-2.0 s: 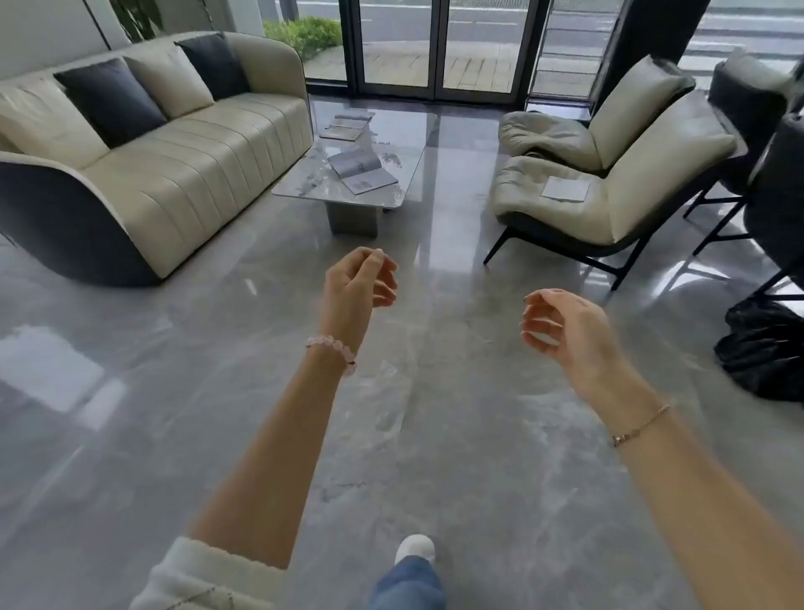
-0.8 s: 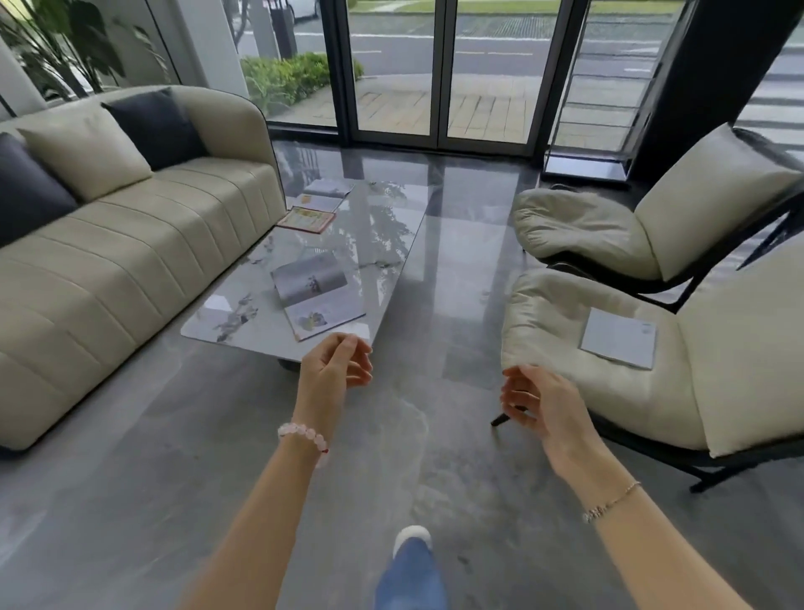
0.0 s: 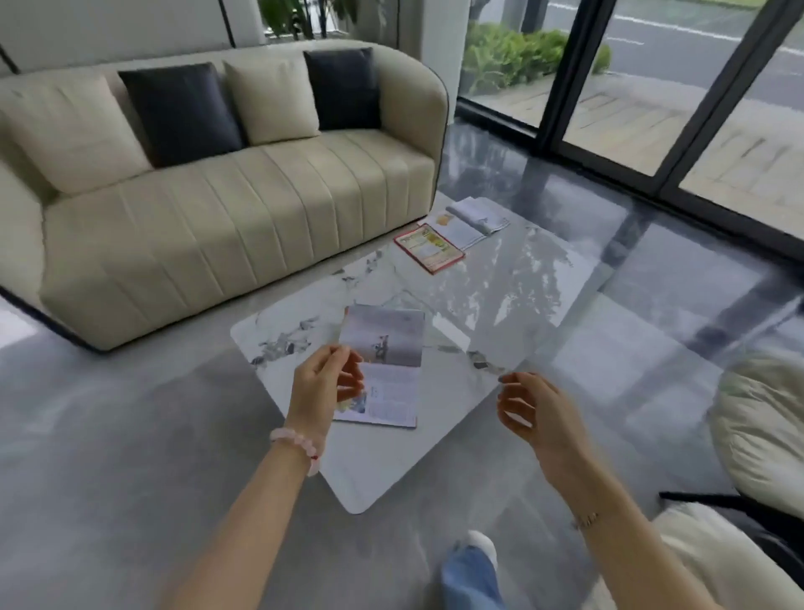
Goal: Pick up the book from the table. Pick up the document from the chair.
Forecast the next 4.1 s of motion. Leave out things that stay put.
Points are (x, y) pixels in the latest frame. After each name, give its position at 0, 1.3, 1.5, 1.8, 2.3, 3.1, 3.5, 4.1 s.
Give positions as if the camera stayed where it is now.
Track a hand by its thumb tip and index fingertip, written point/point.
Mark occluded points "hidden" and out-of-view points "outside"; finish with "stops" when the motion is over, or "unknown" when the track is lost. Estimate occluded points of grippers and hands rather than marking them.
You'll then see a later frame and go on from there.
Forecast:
teal book with skateboarder cover: (381, 366) (381, 366) (379, 361) (379, 366) (375, 381) (397, 357) (382, 329) (513, 489)
left hand: (344, 346)/(359, 363) (356, 412)/(350, 421) (379, 425)/(379, 422) (378, 415)/(376, 415) (373, 389)/(365, 383) (366, 361)/(376, 352) (368, 324)/(362, 324) (670, 469)/(632, 466)
right hand: (515, 375)/(499, 383) (400, 304)/(395, 298) (398, 311)/(395, 309) (399, 314)/(397, 315) (393, 357)/(384, 359) (399, 320)/(396, 325) (394, 275)/(390, 283) (519, 386)/(531, 400)

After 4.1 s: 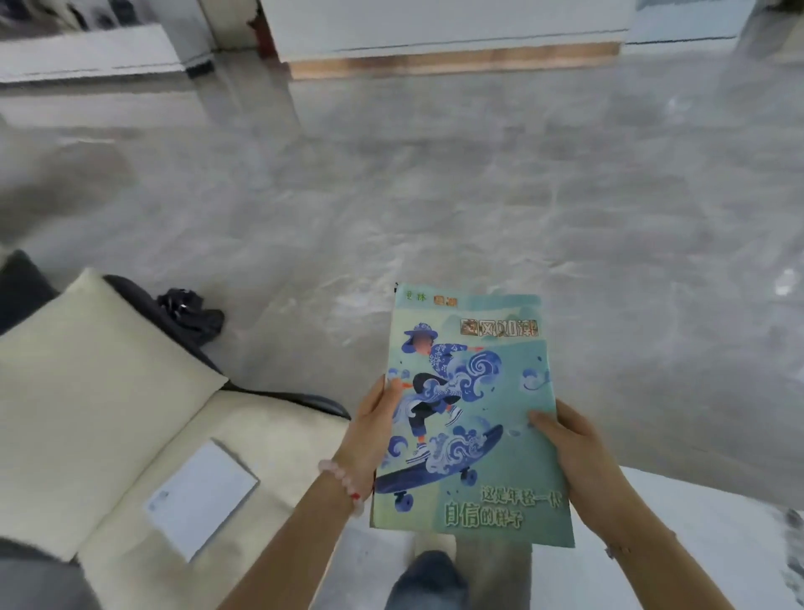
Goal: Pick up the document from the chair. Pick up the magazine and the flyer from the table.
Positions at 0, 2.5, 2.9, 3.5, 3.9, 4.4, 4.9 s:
teal book with skateboarder cover: (469, 415) (250, 428) (42, 384) outside outside hidden hidden
white document booklet: (201, 499) (45, 467) outside outside outside outside hidden
left hand: (405, 379)/(426, 378) outside outside outside outside outside unknown
right hand: (528, 414)/(511, 403) (233, 403)/(231, 401) (120, 400)/(90, 399) outside outside outside unknown

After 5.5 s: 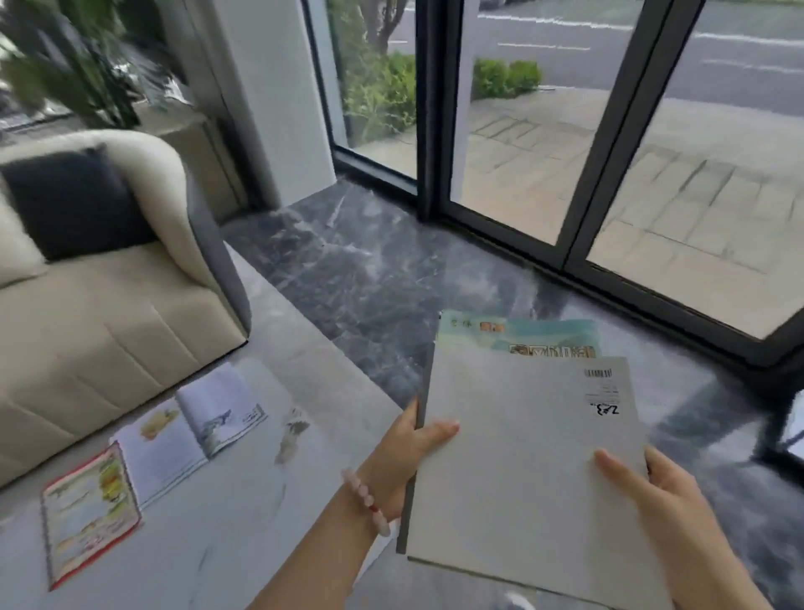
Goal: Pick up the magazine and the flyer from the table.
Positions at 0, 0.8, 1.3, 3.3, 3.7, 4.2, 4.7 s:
teal book with skateboarder cover: (518, 335) (324, 179) (204, 181) hidden hidden hidden hidden
white document booklet: (530, 472) (375, 216) (263, 195) hidden hidden hidden hidden
left hand: (461, 423)/(464, 399) (342, 231)/(330, 223) (247, 216)/(230, 209) unknown
right hand: (596, 455)/(590, 450) (386, 194)/(382, 192) (261, 176)/(257, 176) unknown

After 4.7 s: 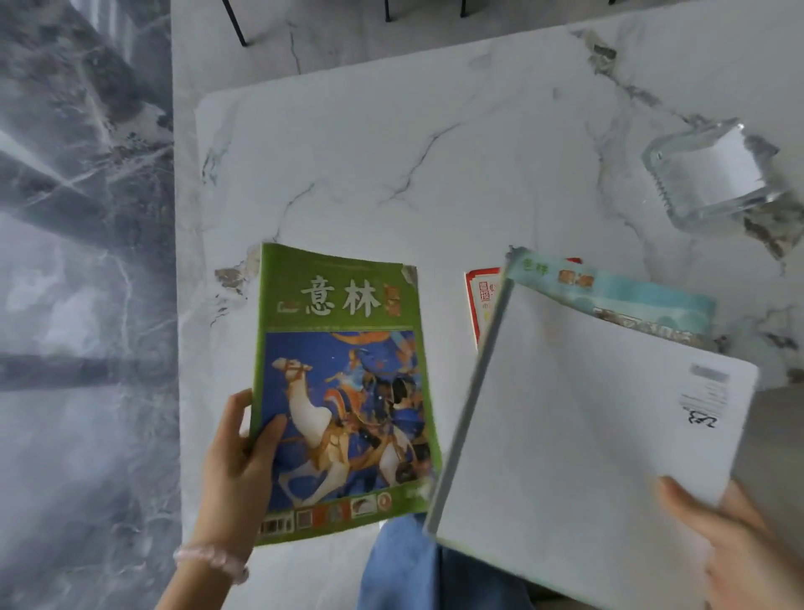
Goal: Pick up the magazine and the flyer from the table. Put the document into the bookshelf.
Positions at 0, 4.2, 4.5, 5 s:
red-bordered flyer: (484, 299) hidden outside outside

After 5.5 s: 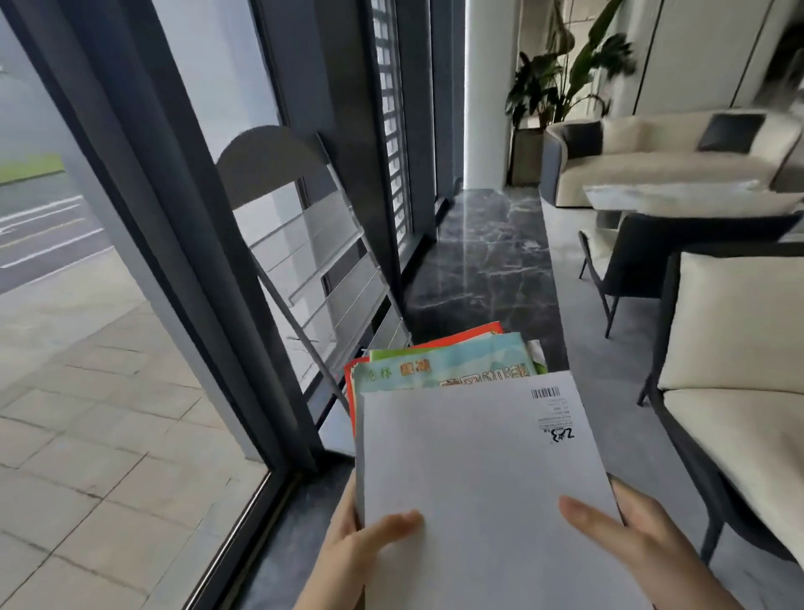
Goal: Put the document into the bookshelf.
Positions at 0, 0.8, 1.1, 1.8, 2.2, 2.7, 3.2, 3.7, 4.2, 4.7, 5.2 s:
teal book with skateboarder cover: (442, 365) (406, 230) hidden hidden hidden hidden hidden hidden hidden hidden (355, 224)
white document booklet: (487, 503) (440, 255) hidden hidden hidden hidden hidden hidden hidden (329, 182) (329, 182)
green magazine with camel cover: (400, 352) (390, 230) hidden hidden hidden hidden hidden hidden hidden hidden (300, 202)
red-bordered flyer: (462, 336) (411, 217) hidden hidden hidden hidden hidden hidden hidden hidden (304, 194)
left hand: (424, 537)/(408, 456) (441, 266)/(408, 274) unknown
right hand: (585, 538)/(536, 476) (454, 231)/(456, 241) unknown

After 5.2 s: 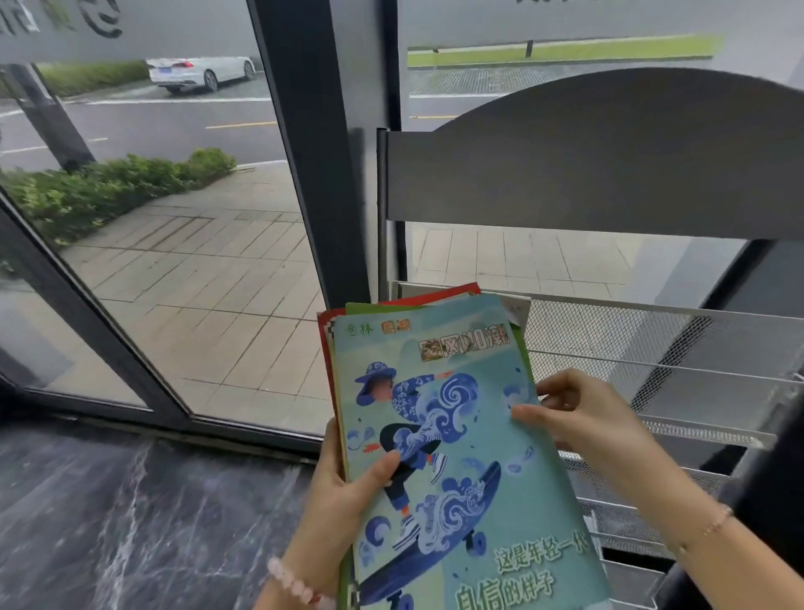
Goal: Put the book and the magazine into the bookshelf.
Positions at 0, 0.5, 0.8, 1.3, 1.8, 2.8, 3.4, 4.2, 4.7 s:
teal book with skateboarder cover: (452, 465) (511, 471) (516, 473) (522, 468) (512, 486) (611, 304) (596, 339) (630, 310) (630, 310)
green magazine with camel cover: (373, 307) (380, 575) (382, 567) (390, 415) (389, 394) (415, 399) (418, 416) (464, 422) (502, 441)
red-bordered flyer: (433, 296) (376, 347) (377, 344) (359, 343) (358, 343) (302, 320) (304, 328) (348, 315) (391, 333)
left hand: (410, 457)/(374, 415) (405, 425)/(408, 398) (414, 421)/(414, 398) (401, 422)/(394, 387) (402, 421)/(395, 390) (345, 384)/(339, 365) (346, 387)/(340, 365) (389, 395)/(375, 366) (388, 382)/(390, 366)
right hand: (507, 414)/(529, 397) (570, 412)/(579, 410) (581, 402)/(584, 408) (602, 436)/(596, 416) (605, 459)/(570, 414) (667, 314)/(664, 310) (650, 337)/(647, 347) (525, 362)/(540, 349) (574, 396)/(594, 396)

